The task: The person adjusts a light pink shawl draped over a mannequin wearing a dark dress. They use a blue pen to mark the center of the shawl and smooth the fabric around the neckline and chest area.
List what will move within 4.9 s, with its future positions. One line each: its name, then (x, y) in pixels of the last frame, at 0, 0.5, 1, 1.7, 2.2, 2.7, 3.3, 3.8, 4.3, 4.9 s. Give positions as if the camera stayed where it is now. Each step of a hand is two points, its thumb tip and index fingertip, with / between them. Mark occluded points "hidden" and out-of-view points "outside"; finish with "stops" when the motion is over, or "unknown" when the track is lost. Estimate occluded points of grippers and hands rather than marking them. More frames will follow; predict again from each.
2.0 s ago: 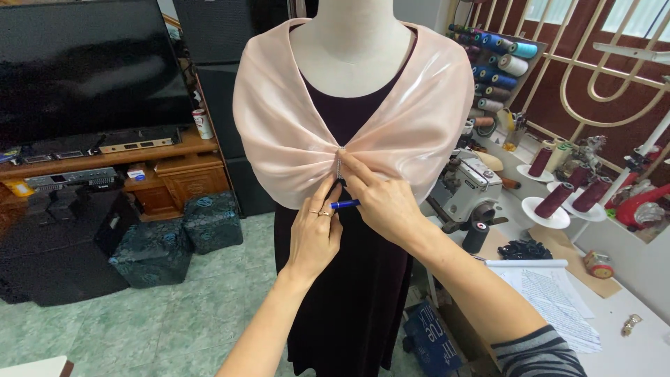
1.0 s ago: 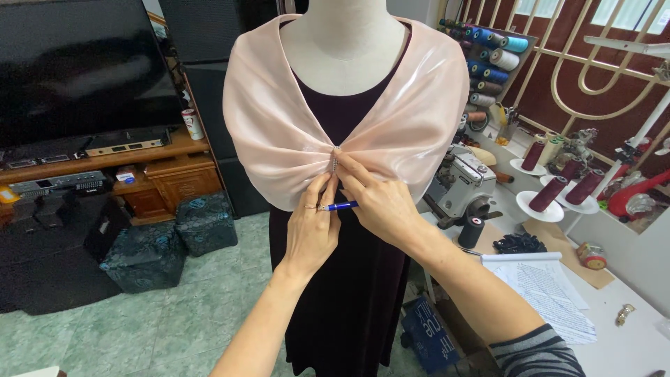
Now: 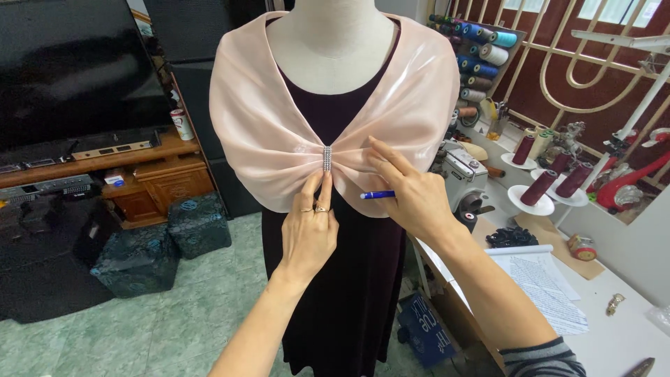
blue pen: (379, 194) (391, 170) (384, 171) (380, 180) (379, 183) (379, 186) (377, 184) (377, 180) stops
right hand: (376, 180)/(371, 163) (395, 149)/(389, 138) (388, 152)/(383, 143) (380, 158)/(375, 150) (378, 162)/(374, 153) (369, 173)/(370, 157) (378, 165)/(372, 158) (377, 161)/(371, 155) stops

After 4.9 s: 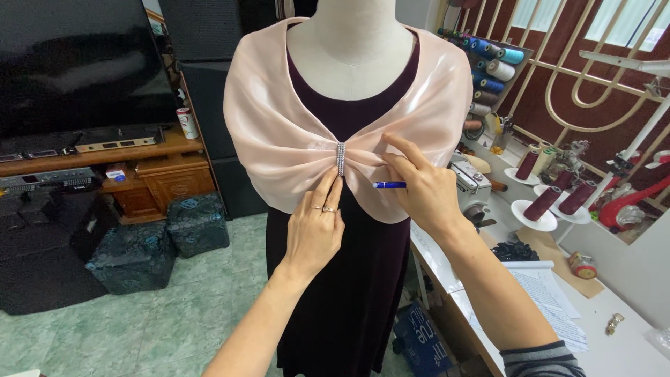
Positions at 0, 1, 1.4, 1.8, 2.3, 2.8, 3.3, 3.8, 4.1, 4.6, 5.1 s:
blue pen: (390, 184) (393, 201) (389, 203) (389, 205) (389, 204) (441, 77) (461, 12) (448, 29) (447, 31) (364, 189) (346, 207)
left hand: (336, 212)/(340, 178) (339, 172)/(346, 154) (338, 179)/(345, 158) (337, 186)/(345, 160) (338, 193)/(343, 161) (339, 201)/(344, 167) (337, 202)/(344, 168) (337, 202)/(343, 169) (337, 203)/(343, 168) (338, 209)/(343, 172) (330, 210)/(336, 177)
right hand: (392, 164)/(385, 158) (386, 180)/(383, 174) (382, 180)/(379, 176) (380, 184)/(375, 177) (380, 185)/(374, 177) (439, 83)/(420, 65) (456, 17)/(436, 21) (443, 35)/(423, 34) (447, 39)/(422, 42) (364, 186)/(348, 163) (346, 184)/(337, 179)

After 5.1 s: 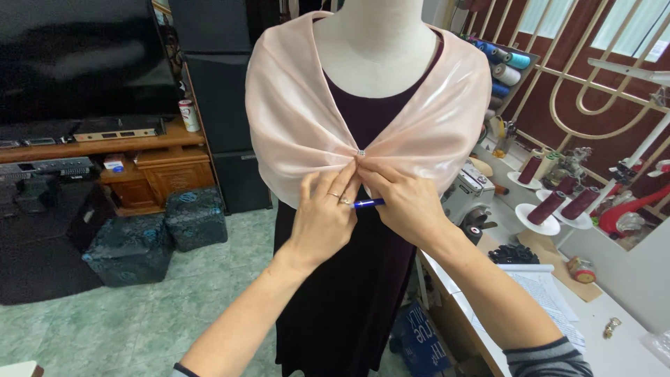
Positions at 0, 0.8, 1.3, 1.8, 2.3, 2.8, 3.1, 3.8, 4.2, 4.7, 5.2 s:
left hand: (351, 206)/(359, 173) (284, 19)/(320, 15) (302, 17)/(314, 25) (291, 20)/(306, 28) (296, 20)/(311, 15) (299, 31)/(313, 24) (287, 33)/(312, 23) (308, 29)/(312, 28) (308, 29)/(313, 28) (307, 29)/(315, 26) (326, 95)/(340, 79)
right hand: (369, 181)/(359, 175) (372, 179)/(359, 172) (380, 179)/(359, 169) (385, 184)/(357, 166) (383, 183)/(356, 167) (383, 185)/(358, 170) (382, 183)/(360, 172) (365, 177)/(355, 170) stops

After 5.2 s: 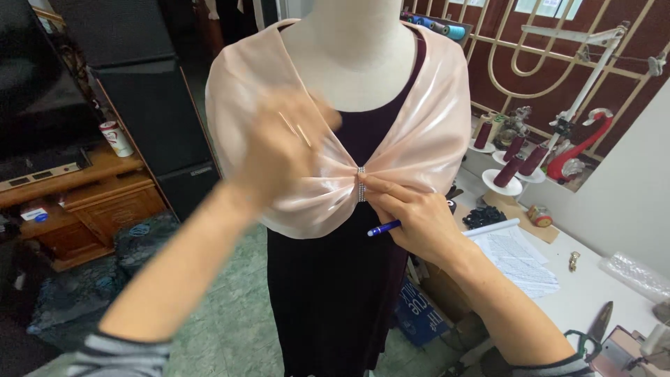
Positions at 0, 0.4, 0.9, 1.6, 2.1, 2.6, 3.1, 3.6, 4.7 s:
blue pen: (384, 227) (394, 228) (465, 6) (426, 8) (441, 1) (463, 2) (455, 21) (464, 27) (418, 60)
left hand: (317, 121)/(329, 100) (360, 205)/(378, 177) (360, 213)/(372, 181) (358, 211)/(370, 186) (360, 214)/(369, 186) (359, 215)/(369, 188) (359, 217)/(370, 185) (364, 219)/(370, 187) (364, 216)/(372, 187)
right hand: (374, 201)/(364, 199) (378, 205)/(371, 206) (438, 23)/(440, 34) (426, 40)/(429, 37) (433, 28)/(434, 35) (430, 21)/(438, 46) (432, 31)/(421, 31) (436, 34)/(429, 30) (431, 69)/(420, 65)

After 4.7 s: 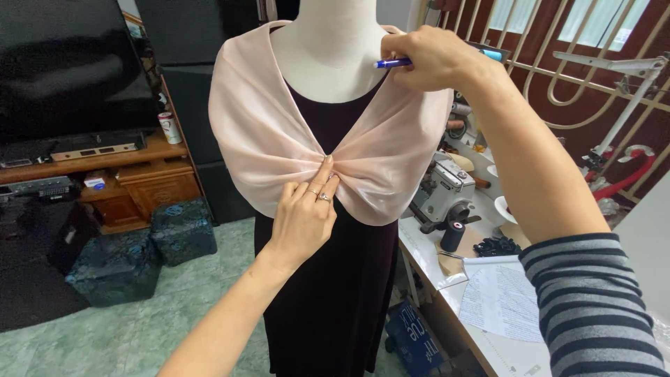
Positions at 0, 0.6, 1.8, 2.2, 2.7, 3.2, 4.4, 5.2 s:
blue pen: (395, 63) (438, 38) (398, 70) (455, 23) (352, 206) (345, 206) (342, 211) (407, 53)
left hand: (327, 202)/(337, 175) (327, 205)/(337, 175) (324, 208)/(338, 176) (324, 209)/(337, 177) (326, 214)/(337, 178) (331, 224)/(332, 211) (317, 217)/(328, 184) (318, 215)/(332, 184)
right hand: (407, 72)/(398, 68) (441, 51)/(417, 36) (401, 75)/(391, 67) (454, 34)/(438, 29) (340, 188)/(325, 172) (348, 196)/(331, 165) (349, 206)/(332, 163) (422, 69)/(399, 50)

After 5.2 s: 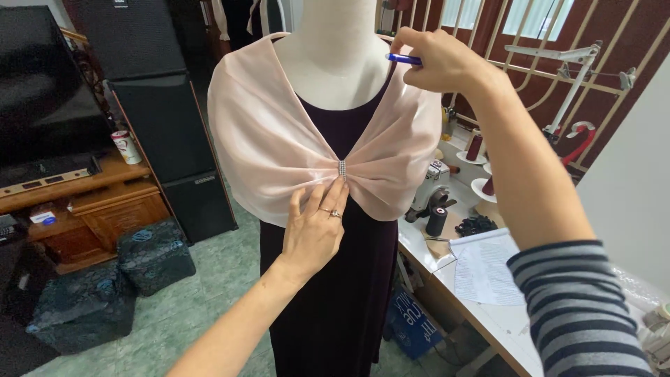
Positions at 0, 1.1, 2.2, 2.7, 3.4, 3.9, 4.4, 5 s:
blue pen: (405, 59) (431, 38) (389, 31) (429, 14) (361, 218) (358, 214) stops
left hand: (336, 217)/(347, 185) (335, 218)/(347, 186) (337, 221)/(347, 185) (336, 220)/(346, 186) (336, 223)/(345, 188) (337, 223)/(344, 189) (340, 228)/(345, 192) (328, 218)/(334, 207)
right hand: (421, 72)/(396, 56) (438, 46)/(432, 38) (404, 58)/(409, 56) (422, 24)/(420, 23) (356, 201)/(341, 182) stops

